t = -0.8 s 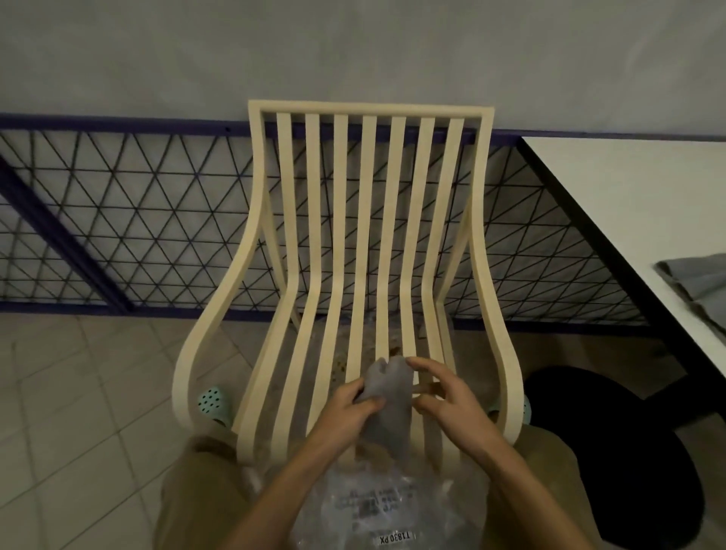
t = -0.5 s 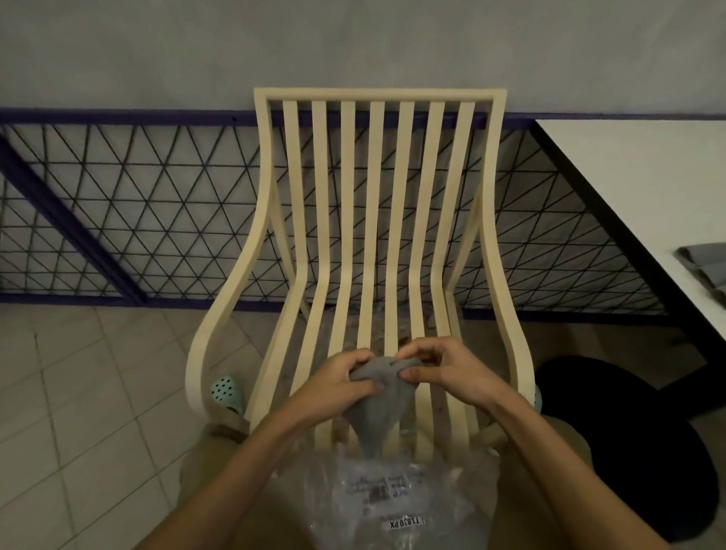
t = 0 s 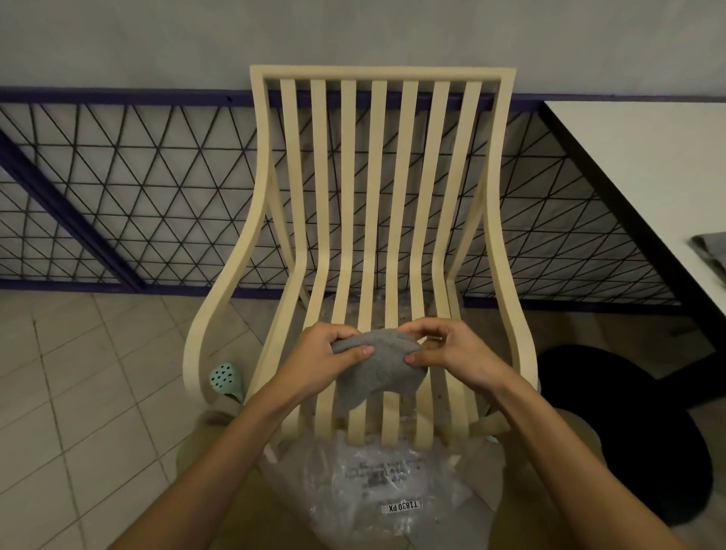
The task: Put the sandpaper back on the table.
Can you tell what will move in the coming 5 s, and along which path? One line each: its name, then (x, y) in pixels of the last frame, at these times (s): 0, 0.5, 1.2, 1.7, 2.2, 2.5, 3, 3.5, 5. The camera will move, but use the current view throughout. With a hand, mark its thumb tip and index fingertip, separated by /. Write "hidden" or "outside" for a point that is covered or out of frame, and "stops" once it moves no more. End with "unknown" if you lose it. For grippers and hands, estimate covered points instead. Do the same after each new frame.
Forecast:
grey sandpaper sheet: (379, 365) (389, 351) (382, 357) (379, 379) (405, 398) (466, 314) (375, 242) (441, 140) outside
left hand: (371, 346)/(376, 351) (376, 328)/(371, 322) (359, 325)/(358, 315) (352, 336)/(361, 336) (364, 356)/(367, 352) (261, 281)/(269, 279) (353, 219)/(370, 233) (417, 109)/(413, 117) outside
right hand: (404, 359)/(394, 338) (394, 340)/(403, 337) (409, 339)/(412, 335) (399, 364)/(392, 358) (434, 377)/(420, 349) (486, 288)/(481, 279) (384, 214)/(377, 216) (476, 112)/(479, 119) outside

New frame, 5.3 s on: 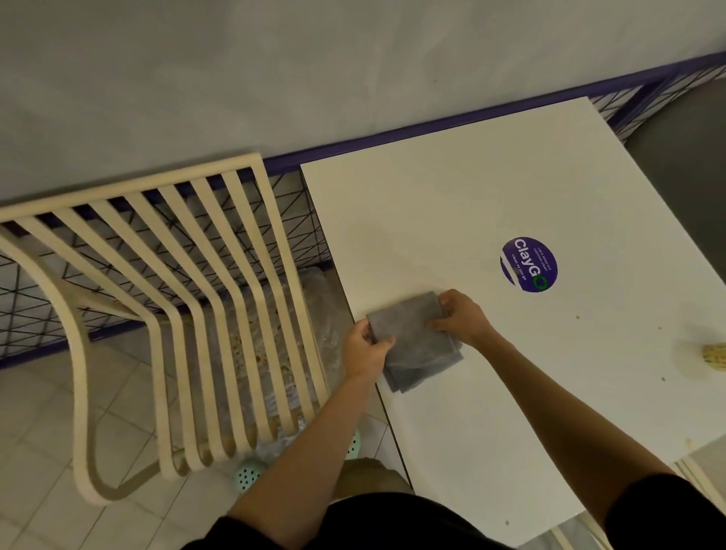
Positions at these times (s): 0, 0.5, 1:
grey sandpaper sheet: (411, 332) (391, 301) (386, 306)
folded grey sandpaper stack: (420, 372) (401, 339) hidden
left hand: (397, 338)/(384, 324) (373, 310)/(358, 284) (376, 341)/(378, 304)
right hand: (429, 325)/(436, 306) (413, 298)/(415, 279) (390, 326)/(391, 287)

